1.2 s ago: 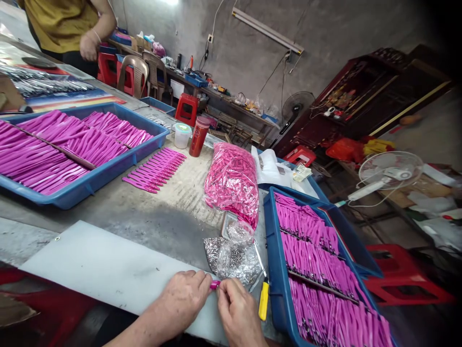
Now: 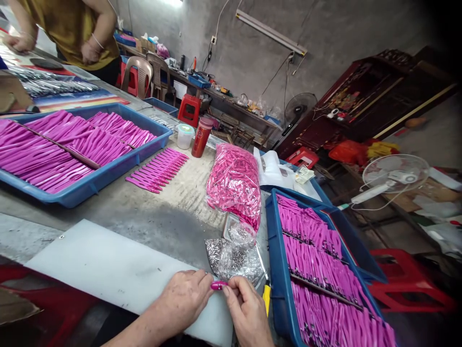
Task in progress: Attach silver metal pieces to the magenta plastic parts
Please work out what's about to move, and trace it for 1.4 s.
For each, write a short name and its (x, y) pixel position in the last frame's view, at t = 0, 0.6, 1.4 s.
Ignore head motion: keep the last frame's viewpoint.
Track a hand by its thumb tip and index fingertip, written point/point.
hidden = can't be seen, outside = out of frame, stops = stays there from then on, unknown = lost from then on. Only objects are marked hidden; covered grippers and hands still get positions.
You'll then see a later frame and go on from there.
right hand: (226, 285)/(226, 296) (220, 282)/(219, 293) (223, 282)/(217, 292)

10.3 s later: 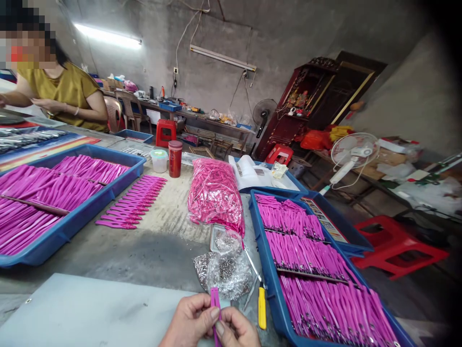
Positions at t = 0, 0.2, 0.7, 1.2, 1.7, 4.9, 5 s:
long magenta plastic part: (216, 310) (216, 313) (214, 309) (213, 307) (207, 318) hidden (204, 281)
glossy dark pink plastic clip piece: hidden hidden hidden hidden hidden (213, 220) (217, 228)
left hand: (221, 309)/(218, 321) (222, 308)/(217, 322) (223, 296)/(214, 314) (222, 290)/(213, 310) (218, 304)/(205, 323) unknown

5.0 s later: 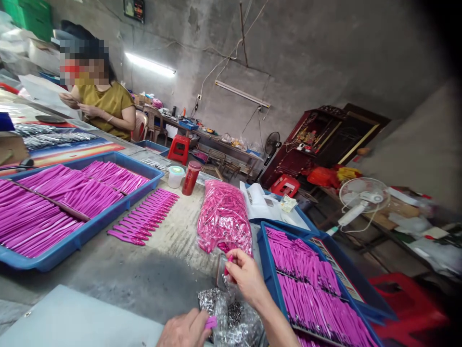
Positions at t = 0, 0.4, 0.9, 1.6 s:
long magenta plastic part: (210, 323) (212, 340) outside outside
glossy dark pink plastic clip piece: (230, 260) (229, 328) outside outside
left hand: (205, 325)/(206, 325) (206, 345)/(210, 342) outside outside
right hand: (227, 262)/(225, 260) (235, 312)/(232, 317) (241, 337)/(235, 338) (240, 336)/(235, 346)

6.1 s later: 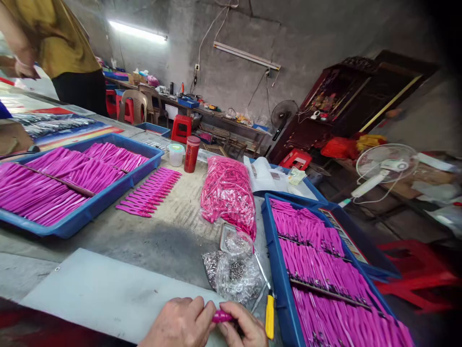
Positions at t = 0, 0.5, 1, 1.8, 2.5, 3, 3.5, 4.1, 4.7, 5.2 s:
long magenta plastic part: (215, 317) (210, 306) stops
glossy dark pink plastic clip piece: (224, 316) (219, 305) (218, 305) (218, 306) (219, 306) (219, 307) (215, 309) (214, 310) (219, 307) (219, 307)
left hand: (214, 316)/(213, 313) (206, 306)/(206, 311) (205, 303)/(206, 312) (205, 306)/(206, 314) (205, 305)/(206, 312) (205, 307)/(206, 314) (206, 309)/(206, 317) (204, 312)/(206, 317) (206, 307)/(206, 316) (206, 308)/(206, 315)

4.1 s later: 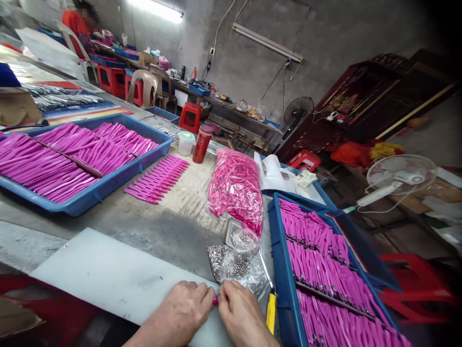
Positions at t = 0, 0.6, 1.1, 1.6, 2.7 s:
right hand: (226, 293)/(219, 303) (234, 277)/(232, 288) (240, 268)/(237, 274) (243, 267)/(237, 272) (226, 297)/(220, 309)

